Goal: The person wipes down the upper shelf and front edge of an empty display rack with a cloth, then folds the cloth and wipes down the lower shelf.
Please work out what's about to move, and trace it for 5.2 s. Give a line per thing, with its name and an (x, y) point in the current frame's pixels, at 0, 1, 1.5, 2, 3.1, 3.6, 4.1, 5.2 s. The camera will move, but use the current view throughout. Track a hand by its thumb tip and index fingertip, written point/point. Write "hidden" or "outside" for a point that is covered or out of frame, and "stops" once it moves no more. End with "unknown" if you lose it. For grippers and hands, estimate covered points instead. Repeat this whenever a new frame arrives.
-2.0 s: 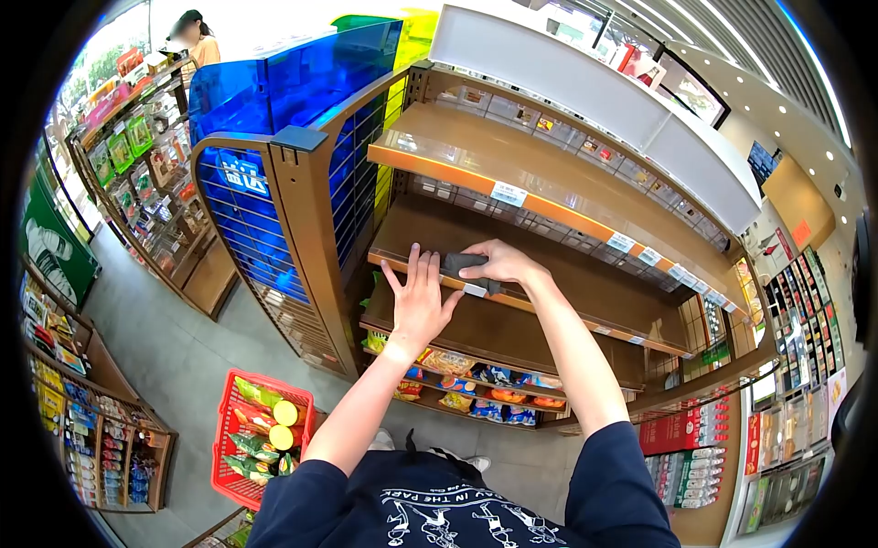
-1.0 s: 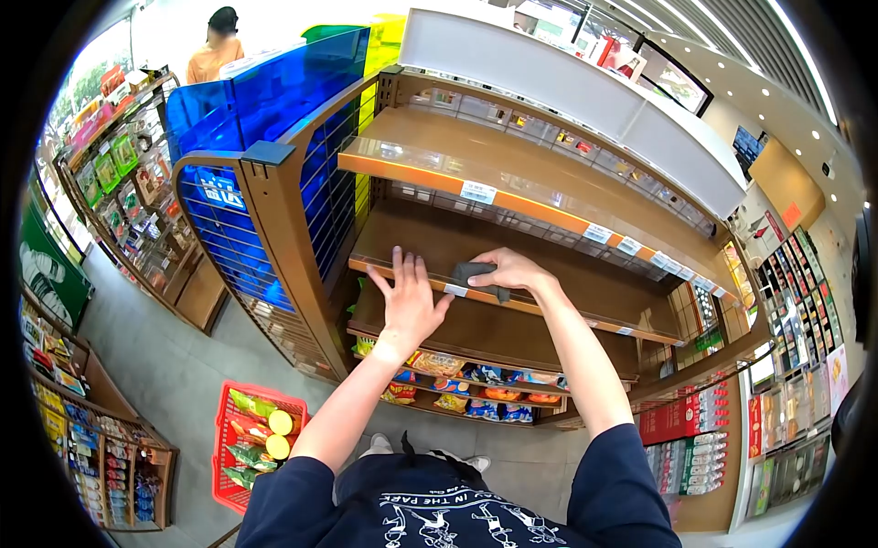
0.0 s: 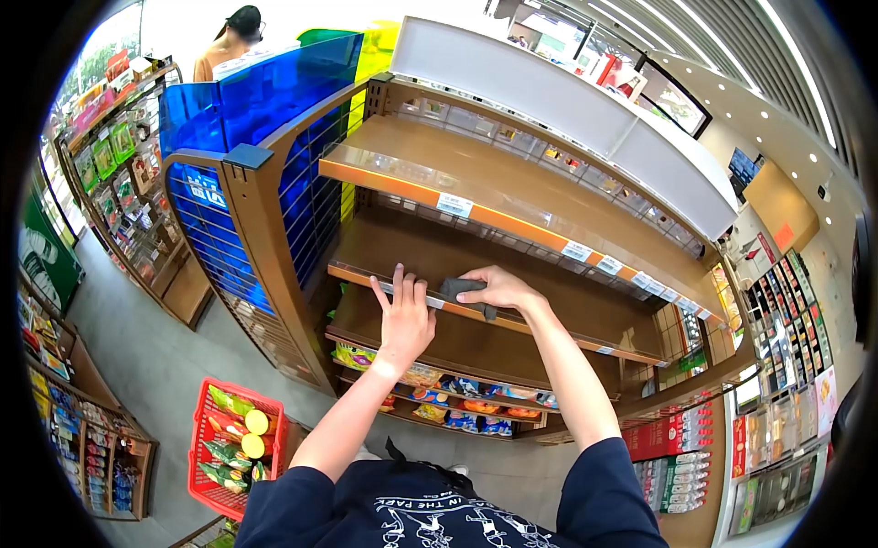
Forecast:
dark gray cloth: (464, 290) (514, 307) (514, 308) (517, 309) (539, 314) (542, 316) (547, 319) (574, 325)
left hand: (427, 312)/(421, 285) (442, 318)/(430, 277) (508, 330)/(496, 293) (508, 329)/(498, 291) (534, 337)/(517, 290) (545, 336)/(526, 292) (550, 336)/(527, 299) (570, 346)/(561, 305)
right hand: (458, 301)/(457, 287) (511, 316)/(504, 301) (511, 317)/(503, 302) (516, 318)/(510, 303) (537, 324)/(533, 309) (539, 325)/(534, 311) (548, 329)/(541, 313) (571, 334)/(564, 319)

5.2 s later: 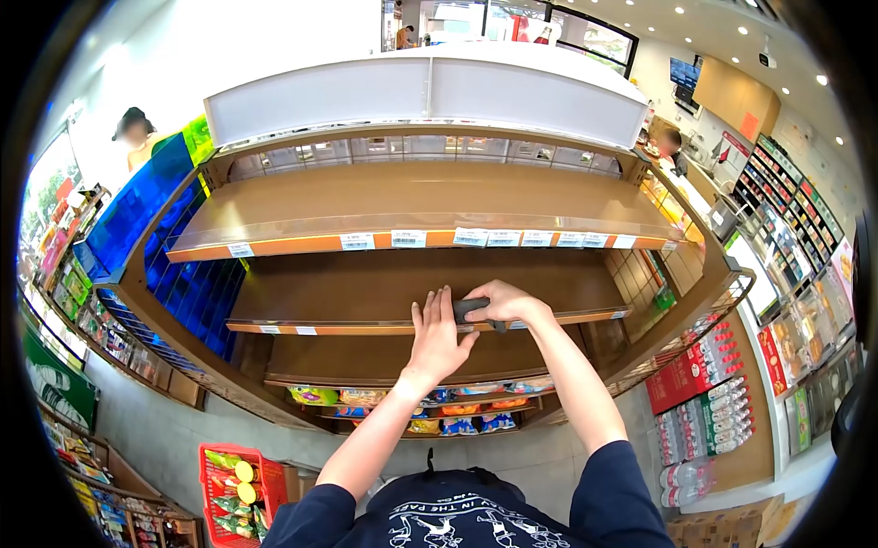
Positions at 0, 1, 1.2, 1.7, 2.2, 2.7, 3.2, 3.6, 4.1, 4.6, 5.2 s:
dark gray cloth: (472, 308) (485, 309) (485, 309) (482, 309) (481, 310) (493, 309) (511, 308) (516, 309) stops
right hand: (467, 320)/(462, 304) (482, 320)/(479, 304) (482, 320)/(480, 304) (481, 320)/(476, 304) (479, 319)/(475, 308) (493, 319)/(488, 307) (512, 319)/(505, 306) (512, 318)/(506, 305) (515, 318)/(512, 305) (507, 313)/(510, 307) (517, 314)/(513, 307)

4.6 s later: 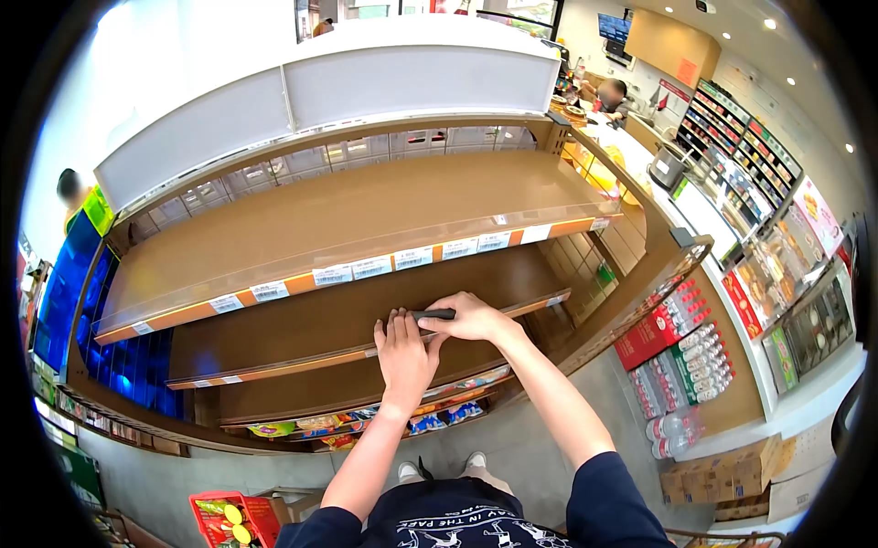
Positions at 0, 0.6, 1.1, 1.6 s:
dark gray cloth: (435, 315) (440, 317) (456, 313) (478, 306)
right hand: (422, 327)/(428, 316) (434, 325)/(433, 315) (450, 319)/(448, 310) (472, 310)/(470, 304)

